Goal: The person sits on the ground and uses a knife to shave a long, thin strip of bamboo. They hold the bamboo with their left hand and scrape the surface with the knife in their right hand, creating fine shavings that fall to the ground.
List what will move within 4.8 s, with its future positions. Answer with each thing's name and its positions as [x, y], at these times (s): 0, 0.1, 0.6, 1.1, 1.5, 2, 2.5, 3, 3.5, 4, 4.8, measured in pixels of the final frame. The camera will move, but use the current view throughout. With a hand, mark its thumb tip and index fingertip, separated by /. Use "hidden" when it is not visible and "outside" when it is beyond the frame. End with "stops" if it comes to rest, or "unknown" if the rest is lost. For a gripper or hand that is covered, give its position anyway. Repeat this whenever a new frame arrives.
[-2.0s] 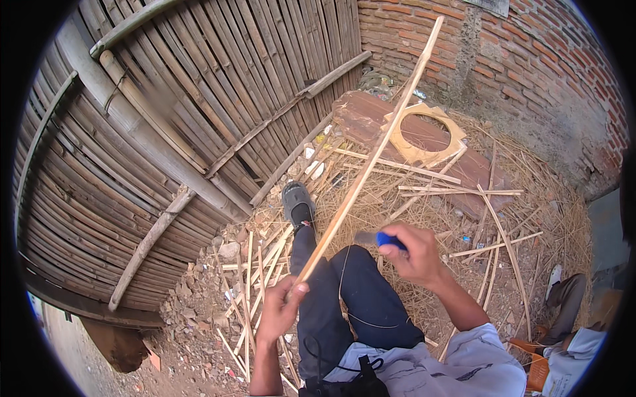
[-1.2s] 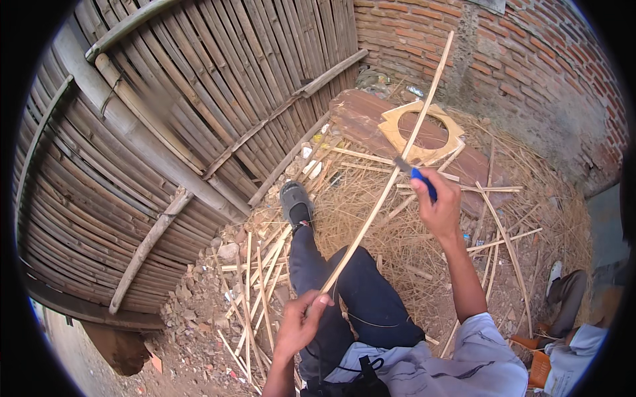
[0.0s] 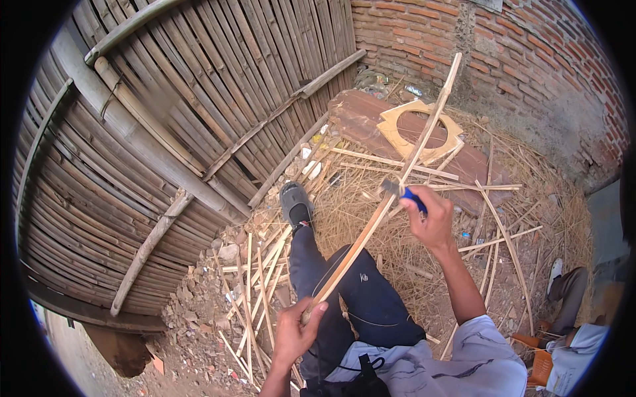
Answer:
long bamboo strip: [394, 193] [392, 203] [385, 200] [360, 163] [398, 151] [395, 157] [376, 196] [399, 161] [393, 204] [400, 165] [392, 195]
blue-handled knife: [405, 194] [427, 167] [445, 169] [414, 210] [360, 258] [359, 253] [434, 181] [354, 263] [474, 154] [361, 260] [415, 186]
left hand: [324, 305]/[320, 308] [317, 313]/[312, 315] [305, 310]/[299, 312] [312, 283]/[305, 285] [340, 282]/[336, 278] [338, 283]/[331, 282] [317, 305]/[309, 307] [337, 285]/[328, 285] [319, 315]/[311, 318] [335, 290]/[326, 289] [324, 313]/[317, 315]
right hand: [404, 195]/[408, 187] [424, 171]/[426, 167] [446, 162]/[429, 166] [411, 223]/[418, 217] [356, 269]/[363, 251] [358, 263]/[366, 247] [431, 187]/[431, 185] [352, 272]/[360, 257] [459, 157]/[455, 160] [359, 268]/[367, 255] [412, 190]/[418, 183]

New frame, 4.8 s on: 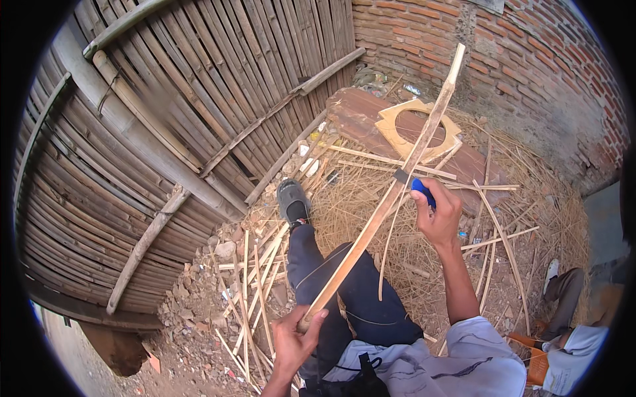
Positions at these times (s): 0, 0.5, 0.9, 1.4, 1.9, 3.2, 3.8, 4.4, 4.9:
long bamboo strip: [393, 194] [344, 192] [384, 172] [405, 177] [390, 156] [379, 165] [377, 172] [343, 266] [361, 200]
blue-handled knife: [416, 185] [462, 169] [429, 192] [413, 211] [364, 256] [353, 259] [363, 239] [359, 246] [355, 252]
left hand: [324, 311]/[316, 313] [282, 317]/[279, 320] [299, 304]/[294, 311] [331, 286]/[313, 270] [348, 275]/[346, 270] [346, 280]/[338, 273] [337, 277]/[338, 284] [309, 316]/[308, 326] [330, 284]/[325, 289]
right hand: [413, 189]/[418, 181] [456, 170]/[463, 170] [418, 189]/[404, 181] [378, 210]/[374, 202] [358, 265]/[367, 247] [349, 269]/[357, 254] [368, 235]/[374, 225] [471, 152]/[466, 151] [352, 260]/[361, 245]

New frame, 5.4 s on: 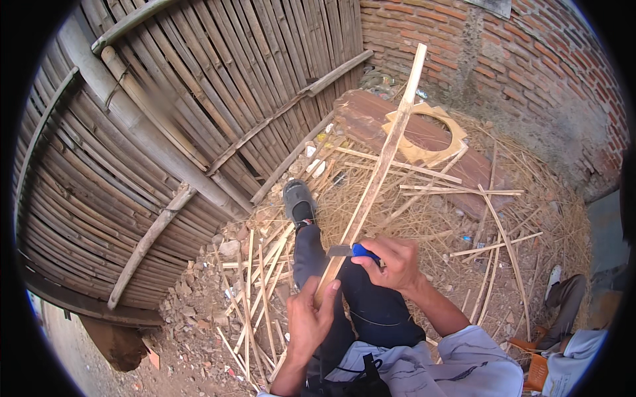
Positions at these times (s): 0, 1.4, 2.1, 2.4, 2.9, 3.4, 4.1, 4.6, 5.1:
long bamboo strip: [366, 201] [363, 241] [340, 247] [294, 218] [249, 285] [281, 205] [329, 226] [269, 208] hidden
blue-handled knife: [356, 251] [415, 175] [420, 215] [432, 233] [458, 261] [407, 141] [401, 160] [461, 130] [379, 202]
left hand: [336, 281]/[327, 296] [326, 307]/[316, 320] [289, 294]/[277, 302] [262, 287]/[255, 298] [254, 324]/[254, 329] [269, 281]/[268, 290] [287, 290]/[289, 294] [258, 285]/[263, 291] [289, 251]/[284, 236]
right hand: [353, 256]/[364, 242] [407, 179]/[414, 174] [427, 205]/[409, 210] [425, 244]/[431, 235] [449, 256]/[446, 261] [389, 152]/[381, 134] [386, 171]/[385, 180] [444, 133]/[441, 129] [370, 185]/[368, 195]

